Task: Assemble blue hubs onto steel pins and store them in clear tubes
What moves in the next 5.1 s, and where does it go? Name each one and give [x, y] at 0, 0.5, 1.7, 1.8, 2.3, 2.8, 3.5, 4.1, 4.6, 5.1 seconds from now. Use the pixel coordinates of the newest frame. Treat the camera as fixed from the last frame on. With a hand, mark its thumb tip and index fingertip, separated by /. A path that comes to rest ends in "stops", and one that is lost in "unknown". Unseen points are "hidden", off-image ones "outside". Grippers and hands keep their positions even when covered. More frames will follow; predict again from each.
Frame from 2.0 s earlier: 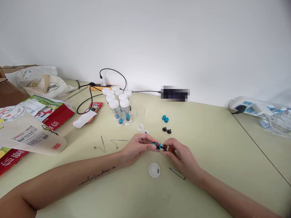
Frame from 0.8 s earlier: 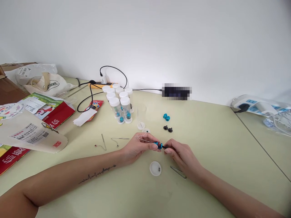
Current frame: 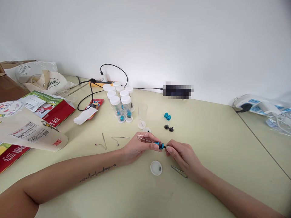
right hand: [168, 147]/[170, 155] [167, 148]/[169, 153] [170, 147]/[167, 146] [171, 147]/[167, 146] [168, 148]/[169, 154] [168, 147]/[166, 148] [169, 146]/[165, 146] [168, 146]/[169, 154] stops

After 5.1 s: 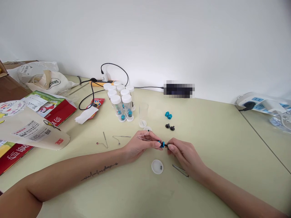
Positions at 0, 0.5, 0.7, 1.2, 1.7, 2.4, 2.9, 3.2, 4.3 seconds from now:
right hand: [170, 144]/[169, 152] [169, 146]/[169, 152] [169, 147]/[168, 146] [168, 147]/[169, 151] [171, 144]/[171, 153] [168, 145]/[167, 148] [169, 146]/[167, 147] [169, 145]/[169, 151] [168, 146]/[170, 152]

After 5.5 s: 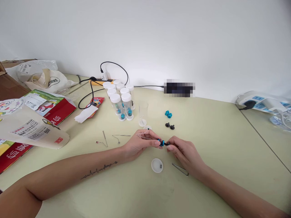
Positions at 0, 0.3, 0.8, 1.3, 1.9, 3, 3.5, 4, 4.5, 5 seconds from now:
right hand: [168, 144]/[169, 150] [168, 145]/[169, 151] [168, 144]/[168, 147] [168, 145]/[171, 152] [169, 144]/[169, 149] [168, 145]/[168, 144] [168, 145]/[170, 151] [168, 145]/[168, 145] [169, 144]/[171, 153] [167, 145]/[168, 146]

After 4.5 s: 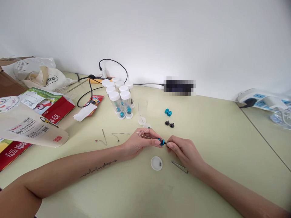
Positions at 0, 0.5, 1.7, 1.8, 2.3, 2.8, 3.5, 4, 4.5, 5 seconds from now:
right hand: [168, 142]/[171, 151] [167, 143]/[168, 144] [168, 142]/[168, 149] [168, 142]/[166, 142] [168, 143]/[168, 146] [168, 143]/[170, 150] [168, 143]/[170, 150] [168, 143]/[167, 142] [168, 143]/[171, 152] [175, 137]/[169, 136]

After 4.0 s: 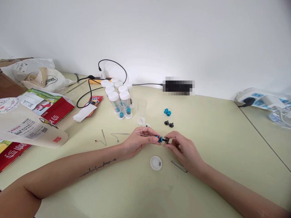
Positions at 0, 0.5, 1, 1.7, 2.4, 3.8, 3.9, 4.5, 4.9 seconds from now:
right hand: [167, 142]/[166, 142] [167, 143]/[170, 151] [174, 137]/[168, 136] [195, 93]/[184, 88] [172, 138]/[167, 133] [170, 144]/[167, 144] [168, 146]/[167, 140] [171, 143]/[165, 139] [175, 143]/[165, 139]

